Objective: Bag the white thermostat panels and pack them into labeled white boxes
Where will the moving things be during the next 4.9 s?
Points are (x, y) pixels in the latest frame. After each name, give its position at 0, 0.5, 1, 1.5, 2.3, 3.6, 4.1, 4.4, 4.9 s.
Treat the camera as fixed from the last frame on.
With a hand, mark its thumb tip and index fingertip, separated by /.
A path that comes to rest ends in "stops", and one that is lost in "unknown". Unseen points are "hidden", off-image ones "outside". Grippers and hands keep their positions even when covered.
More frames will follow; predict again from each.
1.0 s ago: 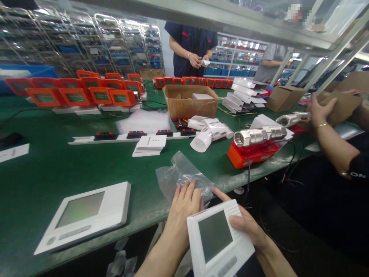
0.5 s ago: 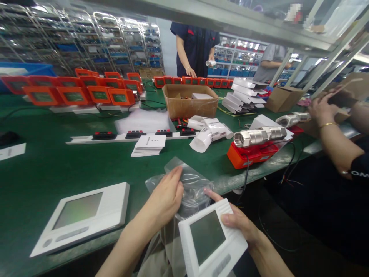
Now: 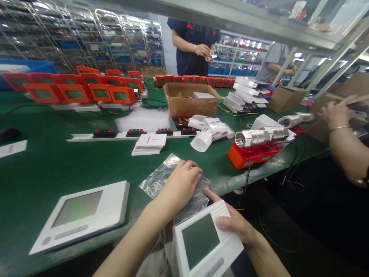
white thermostat panel: (208, 242) (207, 240) (204, 242) (204, 255) (203, 259) (214, 215) (211, 216) (210, 219) (211, 223)
clear plastic bag: (170, 183) (171, 182) (164, 188) (179, 187) (172, 186) (161, 191) (156, 191) (153, 193) (159, 193)
left hand: (199, 176)/(200, 173) (207, 180)/(211, 179) (196, 178)/(197, 167) (184, 191)/(185, 182) (176, 209)/(180, 205) (175, 218)/(182, 202) (184, 202)/(190, 201) (188, 195)/(191, 197) (197, 205)/(201, 206)
right hand: (219, 224)/(204, 191) (218, 225)/(201, 192) (216, 226)/(201, 192) (219, 238)/(193, 205) (214, 235)/(191, 206) (225, 204)/(219, 196) (218, 208)/(217, 198) (215, 210)/(217, 199) (216, 211)/(219, 200)

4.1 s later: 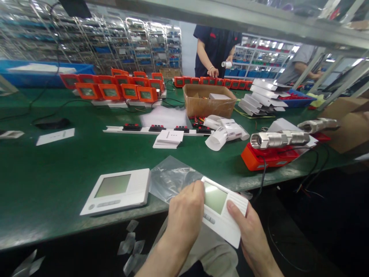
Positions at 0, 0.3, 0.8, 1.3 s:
clear plastic bag: (175, 179) (173, 180) (178, 181) (189, 173)
left hand: (199, 192)/(203, 192) (203, 186)/(205, 188) (211, 195)/(214, 197) (213, 205)/(218, 207)

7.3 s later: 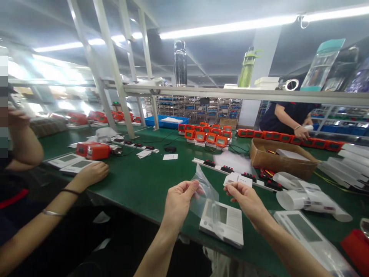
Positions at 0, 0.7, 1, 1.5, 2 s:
clear plastic bag: (208, 199) (203, 206) (211, 212) (202, 214) (188, 193)
left hand: (200, 180)/(201, 190) (181, 181)/(175, 181) (210, 206)/(201, 201) (192, 207)/(187, 218) (189, 200)/(192, 192)
right hand: (226, 185)/(225, 189) (228, 207)/(222, 214) (208, 210)/(213, 216) (212, 202)/(219, 210) (194, 202)/(193, 211)

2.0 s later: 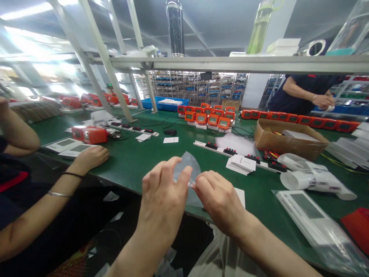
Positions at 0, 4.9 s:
white thermostat panel: (238, 199) (195, 196)
right hand: (195, 184)/(195, 193) (220, 210)/(208, 198)

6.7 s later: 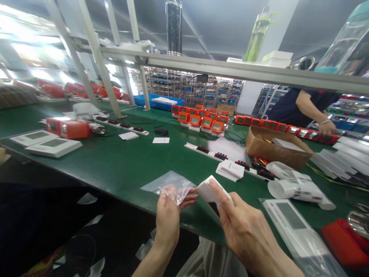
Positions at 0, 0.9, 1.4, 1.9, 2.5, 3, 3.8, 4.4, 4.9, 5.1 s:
white thermostat panel: (213, 196) (216, 203) (233, 228) outside outside outside outside outside outside outside
clear plastic bag: (169, 186) (170, 185) (159, 171) (221, 199) (238, 208) (243, 213) (240, 213) (235, 210) (236, 206) (236, 210)
left hand: (178, 185)/(186, 187) (175, 183)/(187, 184) (181, 173)/(178, 180) (214, 220)/(223, 217) (237, 229)/(239, 233) (240, 239)/(241, 243) (241, 253)/(247, 258) (242, 246)/(249, 242) (250, 257)/(254, 261) (239, 259)/(245, 262)
right hand: (222, 209)/(212, 182) (221, 212)/(220, 200) (244, 220)/(245, 202) outside/(285, 261) outside outside/(270, 270) outside/(274, 267) (280, 267)/(269, 255) (282, 263)/(270, 255) (280, 263)/(269, 257)

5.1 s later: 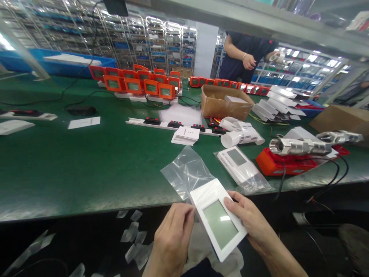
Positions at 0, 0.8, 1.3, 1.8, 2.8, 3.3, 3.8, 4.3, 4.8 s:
white thermostat panel: (219, 219) (211, 203) (211, 196) (207, 189) (195, 174) (207, 182) (201, 193) (211, 165) (207, 169)
clear plastic bag: (187, 174) (181, 171) (187, 174) (187, 176) (197, 172) (212, 178) (201, 192) (213, 170) (209, 174)
left hand: (191, 214)/(196, 213) (201, 205)/(206, 211) (206, 202)/(211, 207) (215, 202)/(219, 213) (189, 153)/(185, 161) (210, 168)/(207, 178) (248, 191)/(250, 201) (223, 196)/(223, 180) (214, 192)/(215, 172)
right hand: (225, 199)/(220, 197) (224, 206)/(218, 191) (222, 202)/(219, 189) (228, 196)/(222, 181) (207, 157)/(214, 175) (217, 150)/(208, 158) (228, 174)/(222, 176) unknown

